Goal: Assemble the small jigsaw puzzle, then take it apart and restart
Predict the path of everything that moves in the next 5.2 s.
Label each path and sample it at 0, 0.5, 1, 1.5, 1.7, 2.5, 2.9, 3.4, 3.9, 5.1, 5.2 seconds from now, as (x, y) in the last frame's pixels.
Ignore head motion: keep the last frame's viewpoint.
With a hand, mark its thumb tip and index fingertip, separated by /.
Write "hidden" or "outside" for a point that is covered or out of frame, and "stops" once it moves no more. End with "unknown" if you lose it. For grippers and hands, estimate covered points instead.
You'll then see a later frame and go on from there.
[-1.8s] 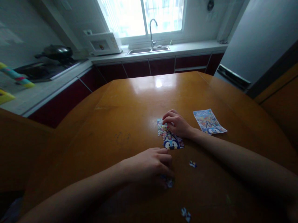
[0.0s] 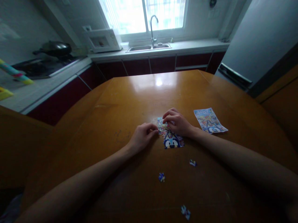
pale multicolored puzzle piece: (160, 131) (159, 130) (160, 129) (160, 129) (160, 127) (160, 132) (162, 136) stops
left hand: (158, 131)/(158, 132) (157, 129)/(159, 128) (159, 132)/(160, 127) (159, 130)/(160, 127) (159, 130)/(159, 125) (160, 134)/(161, 132) (161, 137)/(162, 137) (161, 137)/(163, 139) (157, 136)/(163, 137) (155, 133)/(162, 138) (156, 133)/(162, 138)
right hand: (168, 122)/(164, 126) (166, 123)/(162, 126) (161, 130)/(161, 132) (162, 131)/(162, 133) (162, 130)/(162, 131) (167, 118)/(169, 123) (165, 121)/(167, 125) (164, 123)/(166, 126) (164, 123)/(166, 126) (165, 134)/(163, 140) (165, 133)/(163, 139)

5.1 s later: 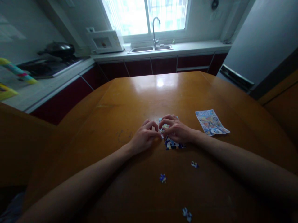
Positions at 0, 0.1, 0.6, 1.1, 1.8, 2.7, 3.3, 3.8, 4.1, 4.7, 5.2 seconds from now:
blue and white puzzle piece: (187, 214) (187, 214) (187, 214) (187, 214) (187, 214) (170, 159) (162, 134) (163, 140) stops
left hand: (156, 133)/(163, 139) (157, 134)/(163, 139) (158, 135)/(166, 140) (156, 133)/(163, 137) (156, 133)/(164, 137) (157, 132)/(163, 134) (163, 137)/(162, 133) (162, 140)/(164, 142) (161, 142)/(163, 143) (156, 138)/(162, 143) (157, 138)/(164, 143)
right hand: (167, 135)/(164, 141) (166, 134)/(164, 140) (166, 133)/(164, 138) (166, 133)/(164, 138) (172, 122)/(168, 127) (186, 211)/(186, 211) (161, 136)/(164, 135) (173, 126)/(170, 125) (172, 133)/(166, 136) (172, 139)/(165, 143) (171, 138)/(164, 143)

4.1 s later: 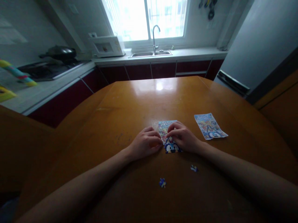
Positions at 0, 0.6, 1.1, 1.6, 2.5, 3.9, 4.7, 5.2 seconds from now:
dark blue puzzle piece: (162, 183) (162, 183) (162, 183) (162, 183) (162, 183) (163, 146) stops
left hand: (161, 145)/(163, 146) (156, 141)/(162, 146) (156, 141)/(164, 146) (156, 140)/(162, 146) (150, 134)/(155, 138) (156, 144)/(160, 149) (158, 145)/(163, 150) (157, 144)/(163, 149)
right hand: (172, 136)/(166, 139) (171, 142)/(164, 146) (171, 141)/(164, 146) (171, 141)/(164, 146) (165, 163)/(163, 162) (165, 148)/(166, 147) (164, 148)/(165, 147) (170, 146)/(165, 149)

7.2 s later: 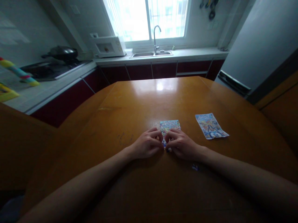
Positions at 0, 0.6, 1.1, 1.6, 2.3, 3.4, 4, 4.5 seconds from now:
blue and white corner puzzle piece: (195, 167) (195, 167) (195, 167) (195, 167) (195, 167) (165, 150) stops
left hand: (161, 146)/(165, 150) (161, 144)/(165, 148) (159, 144)/(163, 150) (161, 144)/(164, 151) (157, 137)/(161, 143) (159, 144)/(162, 150) (163, 147)/(164, 154) (162, 147)/(164, 154)
right hand: (171, 146)/(167, 151) (171, 143)/(166, 148) (171, 140)/(168, 145) (171, 145)/(166, 150) (188, 147)/(187, 150) (165, 151)/(167, 152) (166, 151)/(166, 153) (171, 151)/(166, 155)

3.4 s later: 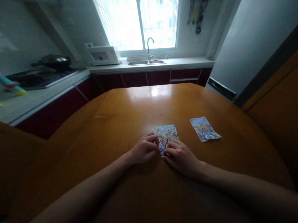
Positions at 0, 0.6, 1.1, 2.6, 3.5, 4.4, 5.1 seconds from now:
small cartoon jigsaw puzzle: (168, 137) (168, 137) (168, 137) (168, 137) (168, 137) (168, 137) (171, 142)
left hand: (158, 150)/(161, 156) (161, 153)/(162, 160) (160, 153)/(162, 159) (163, 154)/(164, 159) (159, 152)/(161, 159) (154, 139)/(160, 136) (162, 142)/(161, 129)
right hand: (164, 156)/(165, 157) (164, 157)/(164, 158) (169, 156)/(164, 160) (170, 154)/(166, 159) (171, 153)/(165, 159) (173, 148)/(168, 153) (179, 135)/(171, 135)

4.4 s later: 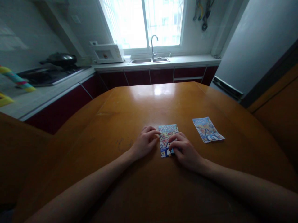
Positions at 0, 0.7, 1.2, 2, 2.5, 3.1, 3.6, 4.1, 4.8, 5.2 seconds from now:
small cartoon jigsaw puzzle: (169, 139) (172, 141) (173, 141) (216, 129) (220, 127) (220, 127) (220, 127) (220, 127) (169, 136) (141, 143)
reference picture sheet: (208, 130) (208, 130) (208, 130) (241, 126) (248, 126) (248, 126) (248, 126) (248, 126) (193, 132) (167, 129)
left hand: (155, 137)/(162, 135) (163, 141)/(163, 128) (168, 149)/(170, 133) (220, 139)/(217, 125) (220, 129)/(215, 116) (158, 140)/(155, 128) (158, 140)/(156, 128) (157, 139)/(155, 128) (145, 130)/(145, 124) (139, 138)/(139, 129)
right hand: (175, 147)/(169, 153) (181, 135)/(172, 134) (192, 132)/(188, 121) (230, 130)/(227, 123) (240, 128)/(237, 118) (160, 138)/(160, 127) (161, 140)/(160, 129) (198, 117)/(193, 110) (170, 138)/(174, 127) (148, 137)/(152, 124)

